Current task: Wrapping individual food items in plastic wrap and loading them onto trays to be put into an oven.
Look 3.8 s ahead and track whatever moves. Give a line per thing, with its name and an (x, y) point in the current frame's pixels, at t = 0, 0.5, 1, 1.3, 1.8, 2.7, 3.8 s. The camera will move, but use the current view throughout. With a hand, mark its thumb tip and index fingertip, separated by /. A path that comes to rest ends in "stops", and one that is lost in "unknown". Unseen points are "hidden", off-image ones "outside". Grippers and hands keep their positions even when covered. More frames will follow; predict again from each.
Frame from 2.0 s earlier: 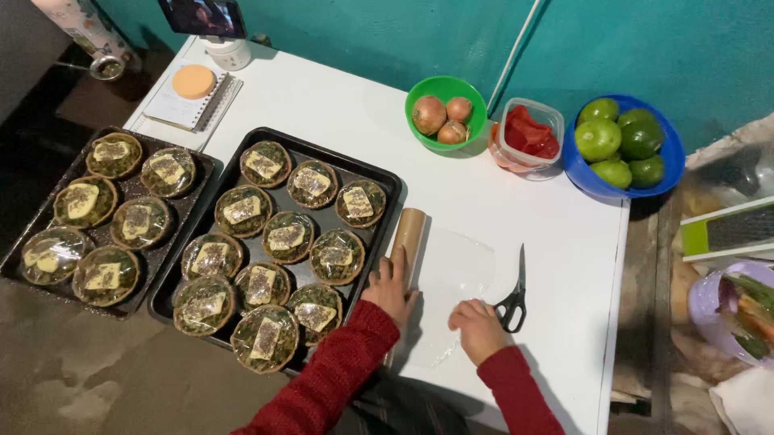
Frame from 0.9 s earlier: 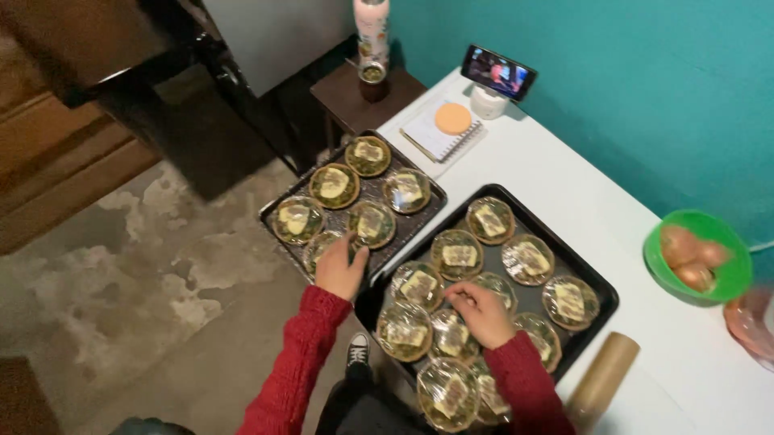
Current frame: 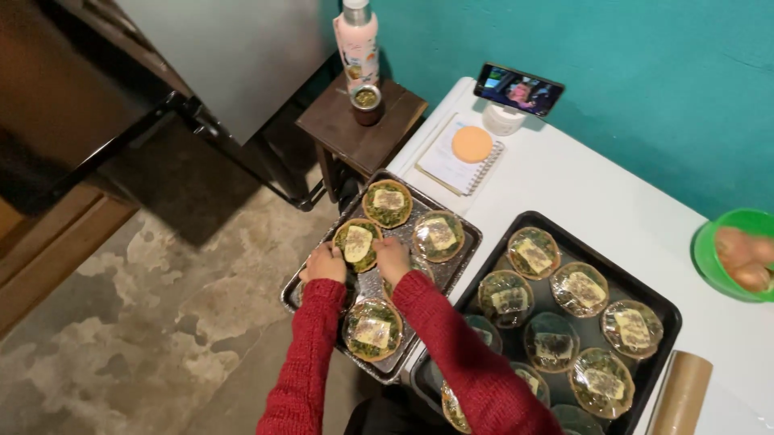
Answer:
green tart with rounded cheese slice: (357, 244) (357, 249) (437, 300) (596, 420) outside outside outside
left hand: (336, 248)/(330, 246) (333, 244)/(332, 243) (394, 284)/(402, 277) (549, 377)/(550, 367) outside outside outside
right hand: (376, 242)/(377, 246) (383, 247)/(387, 249) (477, 312)/(470, 309) outside outside outside outside

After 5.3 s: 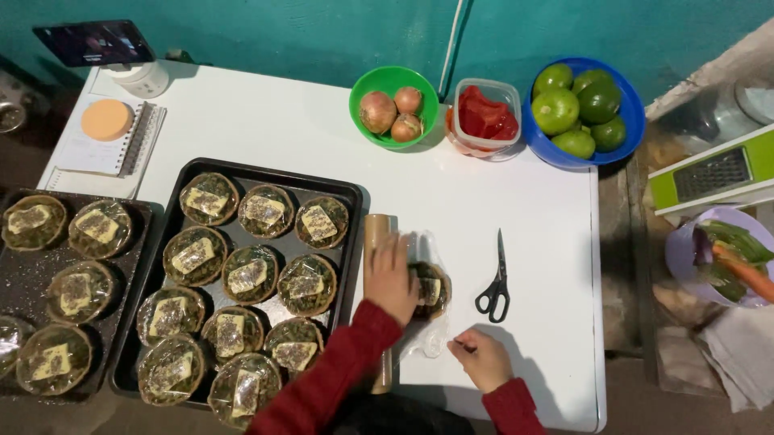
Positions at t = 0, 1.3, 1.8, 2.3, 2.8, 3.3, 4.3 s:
roll of plastic wrap: (379, 300) (440, 303) (457, 298) (472, 297) (485, 280) (403, 317) (403, 317)
left hand: (414, 277)/(401, 234) (448, 334)/(420, 283) (421, 330)/(421, 331) (418, 330)/(413, 334) (411, 314)/(403, 321) (436, 270)/(435, 264) (389, 283)/(414, 272)
right hand: (447, 346)/(455, 351) (429, 290)/(431, 283) (438, 288)/(465, 278) (460, 280)/(490, 269) (467, 286)/(510, 263) (443, 325)/(428, 319) (459, 315)/(451, 298)

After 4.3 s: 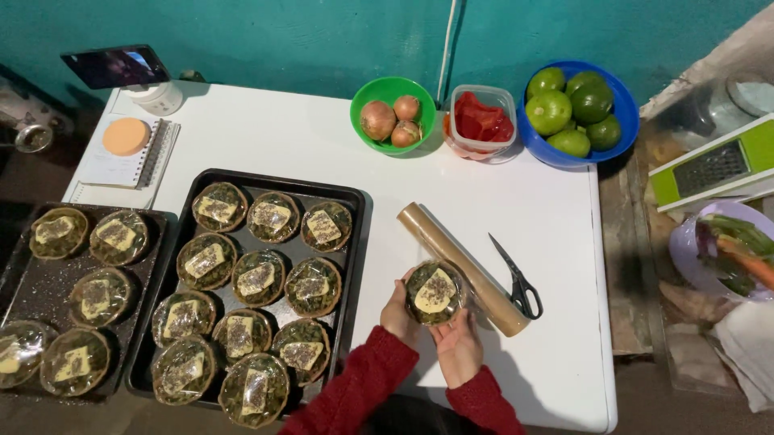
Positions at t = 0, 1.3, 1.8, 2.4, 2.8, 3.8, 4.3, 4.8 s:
black-handled scissors: (518, 280) (523, 425) (485, 401) (429, 378) (393, 356) (445, 268) (483, 276) (483, 276)
green tart with rounded cheese slice: (434, 292) (401, 320) (386, 334) (354, 359) (342, 375) (328, 383) (363, 360) (358, 344)
left hand: (396, 281)/(420, 271) (356, 307)/(392, 298) (340, 318)/(380, 308) (305, 349)/(347, 333) (290, 367)/(331, 349) (273, 381)/(310, 358) (308, 349)/(347, 336) (299, 341)/(345, 322)
right hand: (466, 310)/(458, 295) outside/(539, 418) (530, 410)/(496, 407) (457, 379)/(455, 390) (416, 353)/(423, 363) (432, 289)/(458, 291) (389, 324)/(369, 307) (398, 325)/(372, 323)

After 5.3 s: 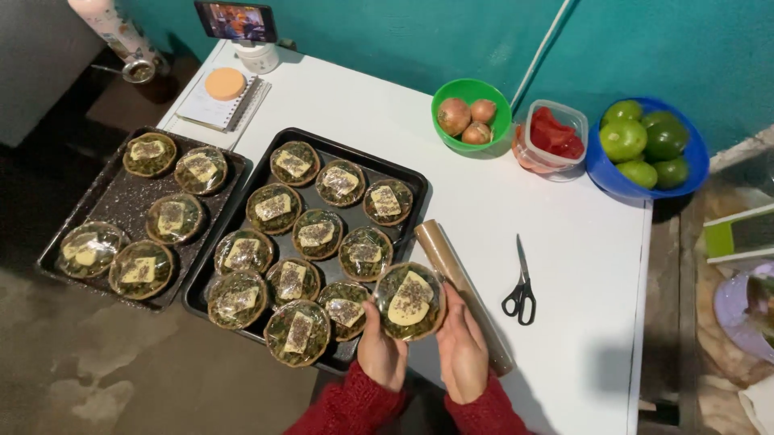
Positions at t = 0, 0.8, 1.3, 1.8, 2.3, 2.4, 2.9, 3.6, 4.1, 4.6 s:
roll of plastic wrap: (466, 295) (466, 295) (466, 295) (466, 295) (466, 295) (463, 290) (482, 306) (478, 288) (456, 289) (454, 278)
green tart with rounded cheese slice: (409, 301) (165, 244) (161, 194) (158, 198) (151, 197) stops
left hand: (364, 300)/(395, 281) (95, 258)/(135, 232) (114, 174)/(134, 175) (121, 166)/(128, 171) (270, 246)/(290, 248) (301, 266)/(321, 267) (424, 318)/(433, 316) (480, 293)/(479, 279) (470, 308)/(453, 280) (465, 311)/(433, 269)
right hand: (457, 302)/(446, 280) (352, 321)/(341, 310) (373, 323)/(368, 317) (369, 318)/(365, 311) (435, 322)/(456, 305) (451, 318)/(476, 298) (476, 336)/(497, 295) (521, 263)/(518, 270) (543, 269)/(535, 273) (522, 267)/(521, 248)

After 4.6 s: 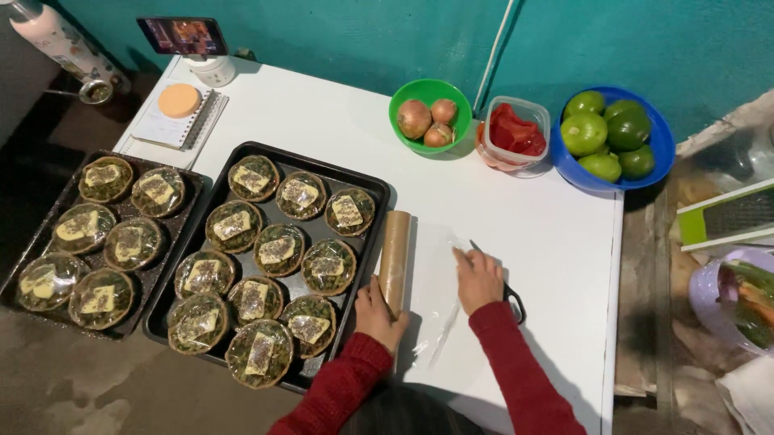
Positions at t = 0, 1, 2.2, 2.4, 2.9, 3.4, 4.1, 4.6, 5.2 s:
green tart with rectangular cheese slice: (105, 179) (105, 179) (132, 173) (142, 178) (79, 168) (342, 251) (461, 286) (448, 280) (448, 289)
left hand: (404, 317)/(370, 276) (374, 313)/(348, 272) (116, 172)/(121, 184) (124, 172)/(128, 183) (60, 178)/(86, 168) (328, 228)/(353, 233) (469, 276)/(463, 277) (463, 267)/(453, 272) (455, 288)/(452, 280)
right hand: (461, 268)/(459, 249) (404, 318)/(398, 322) (293, 301)/(285, 300) (292, 304)/(286, 302) (345, 324)/(338, 322) (468, 314)/(478, 314) (484, 321)/(491, 322) (454, 310)/(465, 310) (462, 306)/(470, 308)

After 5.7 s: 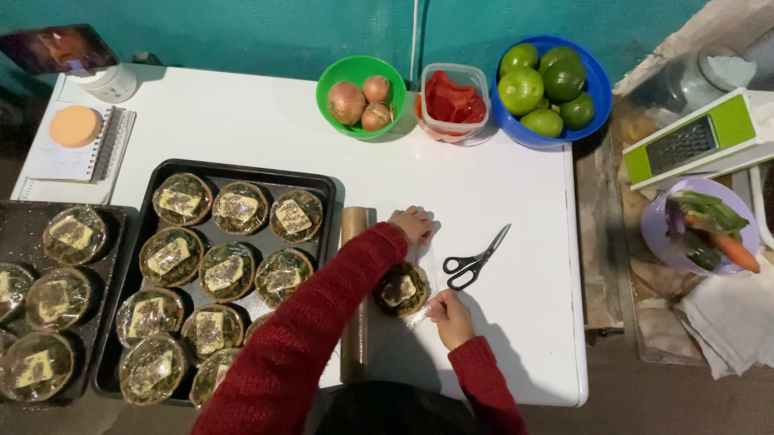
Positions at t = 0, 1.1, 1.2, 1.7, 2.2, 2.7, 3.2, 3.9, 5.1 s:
roll of plastic wrap: (354, 308) (354, 308) (354, 308) (354, 308) (354, 308) (354, 308) (354, 308) (367, 290) (395, 294)
green tart with rectangular cheese slice: (400, 289) (400, 289) (400, 289) (400, 289) (400, 289) (400, 289) (400, 289) (390, 283) (365, 284)
left hand: (422, 244)/(426, 239) (426, 222)/(425, 218) (425, 225)/(426, 217) (421, 220)/(429, 209) (398, 222)/(405, 225) (389, 227)/(390, 229) (394, 252)/(395, 236) (385, 317)/(350, 284) (377, 319)/(379, 315)
right hand: (433, 303)/(437, 306) (459, 297)/(459, 298) (466, 300)/(465, 299) (472, 295)/(479, 286) (454, 317)/(452, 305) (453, 330)/(445, 329) (431, 315)/(428, 312) (395, 309)/(391, 250) (375, 282)/(389, 275)

